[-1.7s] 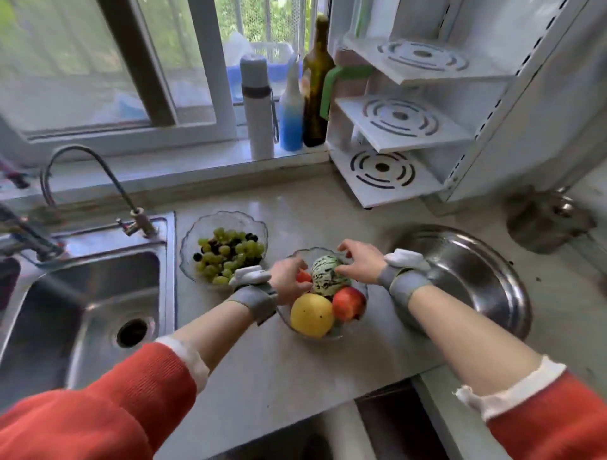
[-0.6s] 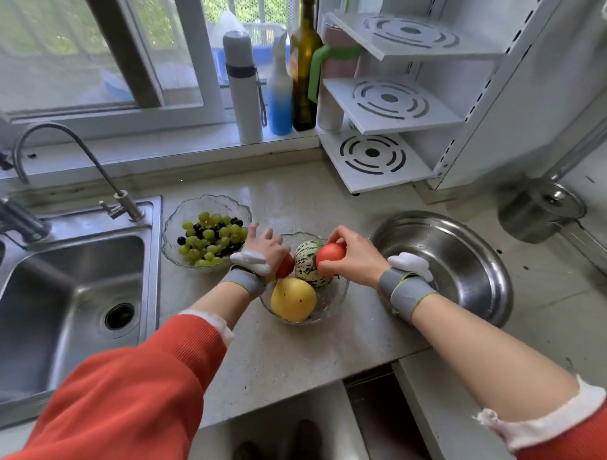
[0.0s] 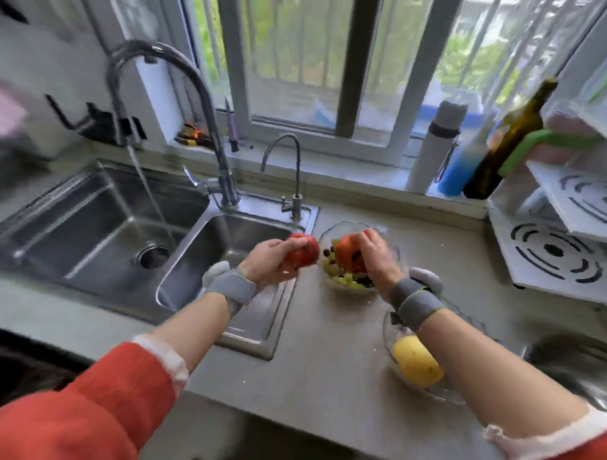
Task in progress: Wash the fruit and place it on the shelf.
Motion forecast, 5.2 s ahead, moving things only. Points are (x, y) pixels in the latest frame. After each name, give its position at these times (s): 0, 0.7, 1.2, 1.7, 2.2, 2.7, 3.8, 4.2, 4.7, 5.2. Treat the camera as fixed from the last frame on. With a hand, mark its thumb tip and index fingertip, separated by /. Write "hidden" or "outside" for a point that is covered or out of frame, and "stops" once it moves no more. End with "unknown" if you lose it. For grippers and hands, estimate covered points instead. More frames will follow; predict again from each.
red apple with a yellow patch: (302, 250) (82, 228) (106, 224) (134, 226) (147, 218) (139, 217) (141, 224) (131, 224) (130, 227) (135, 224)
red apple: (352, 252) (134, 226) (151, 217) (164, 221) (167, 211) (155, 209) (157, 207) (153, 209) (149, 213) (160, 214)
left hand: (307, 242)/(300, 250) (87, 208)/(95, 223) (111, 206)/(114, 219) (144, 214)/(142, 219) (152, 200)/(156, 213) (148, 205)/(149, 212) (144, 192)/(157, 203) (151, 213)/(155, 205) (146, 215)/(151, 209) (154, 215)/(154, 204)
right hand: (351, 235)/(347, 240) (131, 211)/(127, 215) (147, 201)/(144, 206) (165, 207)/(163, 210) (155, 199)/(163, 203) (151, 196)/(149, 199) (144, 194)/(148, 197) (145, 197)/(152, 200) (144, 192)/(147, 204) (160, 197)/(162, 211)

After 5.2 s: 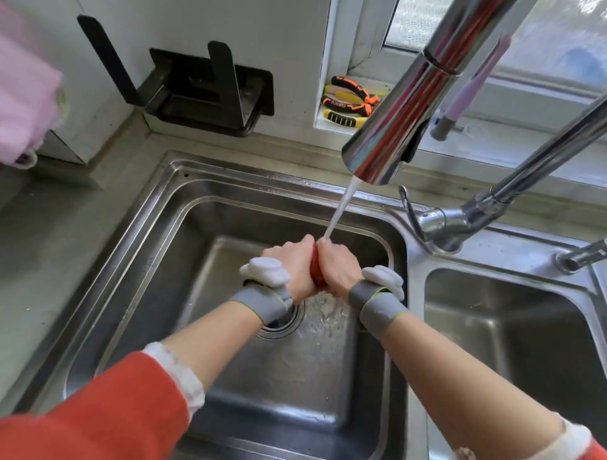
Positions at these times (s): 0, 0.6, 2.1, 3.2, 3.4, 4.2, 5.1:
red apple with a yellow patch: (293, 297) (301, 289) (287, 299) (318, 250) (315, 248) (315, 257) (322, 256)
red apple: (317, 266) (311, 245) (317, 258) (333, 293) (329, 288) (333, 298) (328, 295)
left hand: (324, 278)/(312, 252) (322, 260)/(314, 240) (312, 242)/(314, 246) (311, 228)/(325, 240) (305, 223)/(323, 233) (312, 230)/(322, 238) (316, 226)/(324, 239)
right hand: (324, 239)/(316, 257) (307, 247)/(317, 243) (311, 255)/(312, 243) (314, 233)/(319, 242) (318, 220)/(313, 237) (312, 250)/(309, 249) (321, 231)/(309, 245)

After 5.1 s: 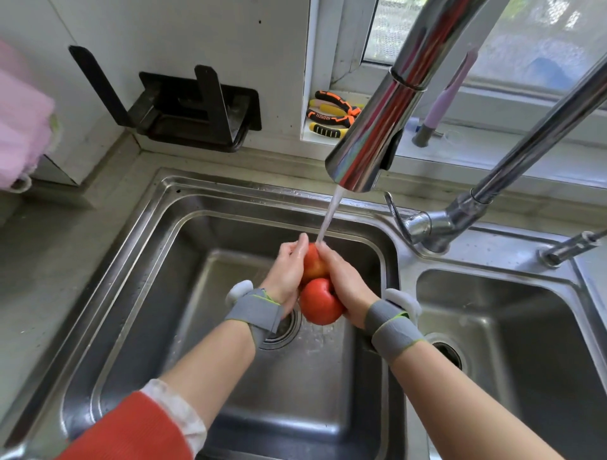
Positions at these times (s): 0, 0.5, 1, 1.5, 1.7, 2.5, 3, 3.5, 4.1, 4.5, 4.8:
red apple with a yellow patch: (314, 263) (318, 257) (317, 264) (313, 265) (293, 265) (320, 303) (420, 341) outside hidden hidden hidden
red apple: (322, 301) (322, 294) (315, 300) (334, 293) (332, 268) (372, 287) (502, 365) hidden hidden hidden hidden
left hand: (307, 234)/(315, 247) (322, 243)/(330, 233) (316, 240)/(326, 239) (323, 243)/(322, 257) (300, 249)/(302, 251) (342, 314)/(327, 280) (419, 350)/(411, 310) outside unknown
right hand: (311, 238)/(301, 253) (320, 236)/(306, 242) (315, 237)/(301, 251) (354, 255)/(322, 274) (341, 242)/(329, 253) (348, 296)/(355, 265) (461, 361)/(477, 325) outside unknown

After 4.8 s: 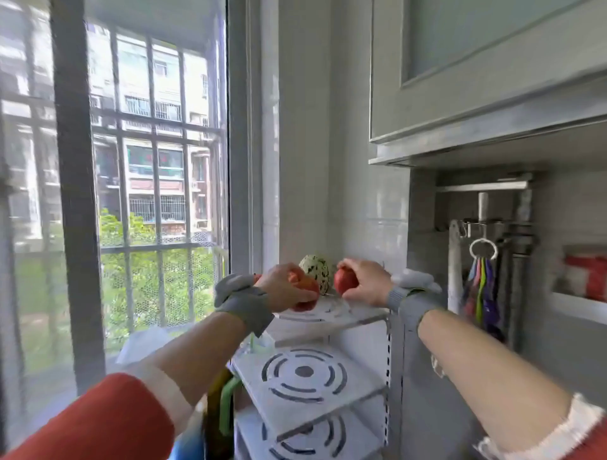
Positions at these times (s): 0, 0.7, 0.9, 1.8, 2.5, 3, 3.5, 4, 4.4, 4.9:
red apple with a yellow patch: (303, 293) (345, 286) (344, 285) (344, 300) hidden hidden hidden hidden hidden hidden
red apple: (346, 282) (369, 295) (367, 296) (370, 305) hidden hidden hidden hidden hidden hidden
left hand: (318, 297)/(304, 276) (349, 287)/(339, 278) (347, 287)/(341, 276) (258, 396)/(266, 374) outside outside outside unknown
right hand: (341, 295)/(337, 267) (362, 303)/(360, 284) (359, 300)/(358, 283) (335, 385)/(331, 372) outside outside unknown

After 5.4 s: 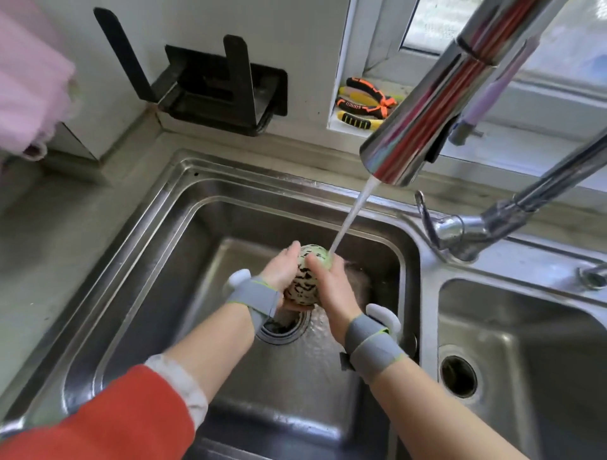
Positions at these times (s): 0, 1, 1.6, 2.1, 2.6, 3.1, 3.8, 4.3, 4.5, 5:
small green striped melon: (308, 275) (330, 267) (329, 267) (328, 268) (310, 278) (313, 270) (316, 270) (325, 277) (327, 273) (332, 271)
left hand: (301, 240)/(312, 258) (331, 243)/(327, 236) (330, 233)/(326, 235) (329, 238)/(322, 232) (319, 236)/(334, 260) (288, 241)/(313, 259) (283, 244)/(305, 264) (309, 246)/(330, 263) (315, 244)/(314, 245) (341, 271)/(327, 239)
right hand: (304, 254)/(312, 253) (327, 232)/(313, 248) (332, 233)/(323, 245) (324, 230)/(307, 249) (312, 254)/(320, 232) (313, 254)/(316, 259) (323, 241)/(324, 252) (315, 287)/(323, 248) (311, 272)/(330, 246) (330, 242)/(322, 249)

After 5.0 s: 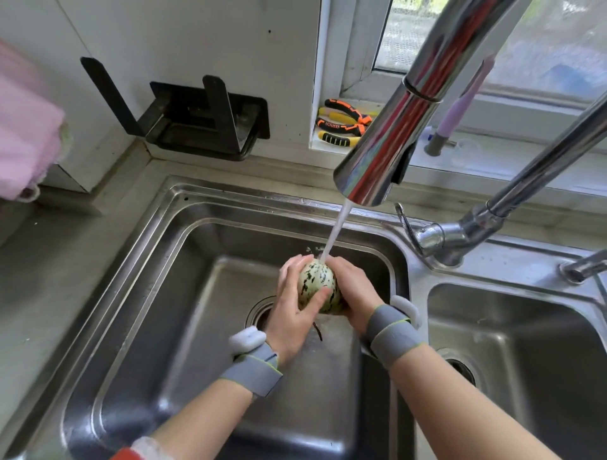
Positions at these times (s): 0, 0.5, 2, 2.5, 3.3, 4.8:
small green striped melon: (320, 286) (314, 279) (374, 390) outside hidden hidden
left hand: (329, 285)/(315, 255) (305, 252)/(304, 248) (298, 371)/(290, 344) (499, 423)/(461, 390) unknown
right hand: (319, 257)/(311, 264) (339, 260)/(318, 285) (361, 438)/(375, 337) outside unknown

